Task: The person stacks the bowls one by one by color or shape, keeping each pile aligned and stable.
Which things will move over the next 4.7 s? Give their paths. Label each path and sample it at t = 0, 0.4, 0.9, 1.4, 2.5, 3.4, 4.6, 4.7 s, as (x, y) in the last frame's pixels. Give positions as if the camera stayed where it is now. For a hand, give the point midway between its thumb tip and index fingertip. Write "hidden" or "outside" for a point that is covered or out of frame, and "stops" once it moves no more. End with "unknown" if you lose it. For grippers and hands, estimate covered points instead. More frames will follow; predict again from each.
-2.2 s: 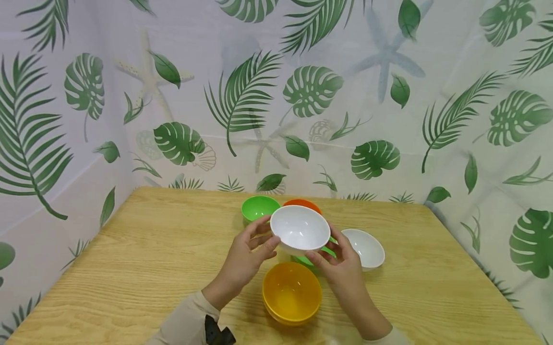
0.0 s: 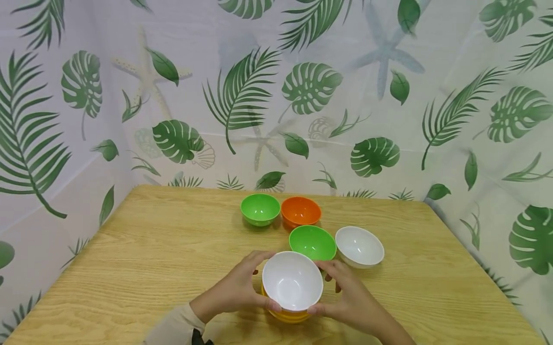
white bowl: (292, 281) (291, 284) (291, 284) (291, 285) (293, 285) (281, 279) stops
left hand: (288, 269) (286, 271) (286, 272) (286, 271) (295, 256) (321, 232) (341, 233) (341, 234)
right hand: (314, 275) (312, 278) (311, 280) (311, 280) (318, 274) (361, 247) (387, 240) (385, 241)

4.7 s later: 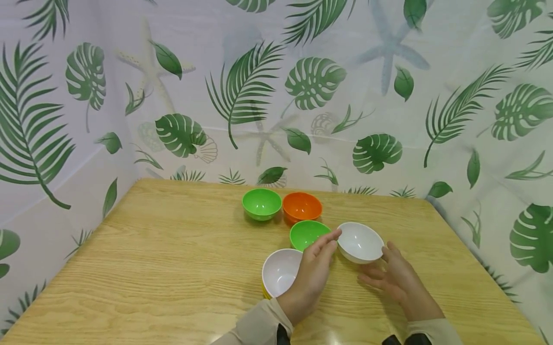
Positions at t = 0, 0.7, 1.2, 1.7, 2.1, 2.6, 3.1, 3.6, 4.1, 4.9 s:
white bowl: (359, 242) (360, 243) (361, 242) (367, 239) (363, 241) (359, 245) (355, 247) (347, 241) (345, 240) (327, 248)
left hand: (342, 229) (347, 234) (346, 233) (344, 233) (342, 229) (339, 228) (338, 230) (328, 224) (330, 225) (313, 230)
right hand: (386, 237) (379, 241) (379, 239) (384, 237) (383, 234) (381, 235) (373, 238) (364, 243) (364, 242) (348, 247)

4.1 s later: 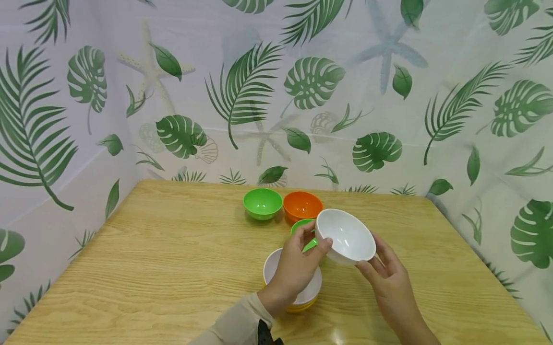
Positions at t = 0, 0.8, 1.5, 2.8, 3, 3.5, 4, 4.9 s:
white bowl: (345, 237) (326, 245) (308, 255) (293, 271) stops
left hand: (330, 223) (313, 228) (300, 241) (289, 258) (288, 259) (289, 262) (288, 261) (279, 217)
right hand: (364, 239) (348, 245) (332, 252) (316, 265) (315, 267) (314, 270) (315, 269) (341, 238)

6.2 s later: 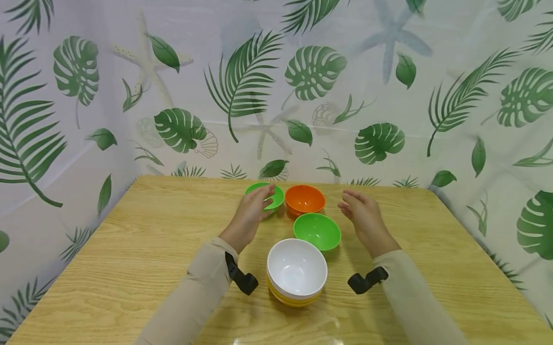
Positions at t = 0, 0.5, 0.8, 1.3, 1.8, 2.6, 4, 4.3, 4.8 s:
orange bowl: (305, 199) (305, 199) (305, 199) (304, 198) (309, 198) (324, 191) (285, 203) (281, 201) (278, 200)
left hand: (281, 185) (283, 185) (283, 187) (285, 190) (277, 192) (273, 193) (276, 187) (272, 186) (269, 187)
right hand: (347, 191) (337, 191) (332, 193) (328, 198) (330, 199) (344, 193) (311, 197) (306, 195) (298, 201)

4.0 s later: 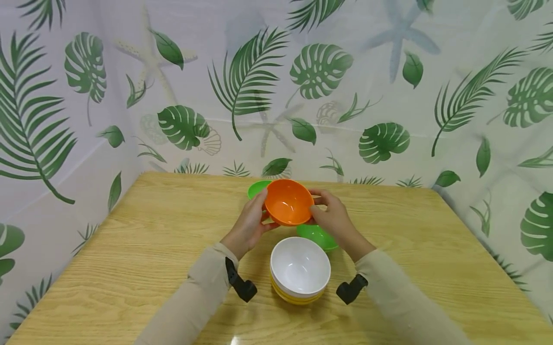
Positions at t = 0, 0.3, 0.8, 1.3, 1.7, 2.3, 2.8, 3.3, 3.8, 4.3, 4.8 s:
orange bowl: (289, 203) (285, 202) (282, 201) (292, 201) (300, 210) (302, 230) (301, 247) (300, 259) stops
left hand: (280, 187) (276, 186) (273, 187) (278, 190) (287, 200) (290, 219) (294, 234) (292, 248) stops
right hand: (315, 197) (309, 196) (302, 202) (310, 202) (320, 209) (322, 229) (322, 242) (321, 255) stops

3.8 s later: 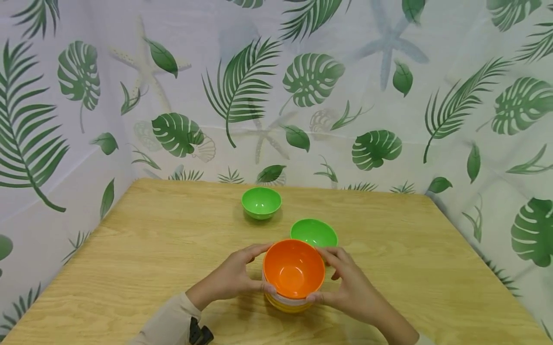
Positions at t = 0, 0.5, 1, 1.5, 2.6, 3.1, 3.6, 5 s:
left hand: (285, 257) (284, 257) (285, 257) (282, 218) (297, 216) (302, 222) (301, 215) (295, 208)
right hand: (313, 263) (314, 263) (315, 263) (325, 247) (342, 227) (342, 233) (341, 228) (332, 220)

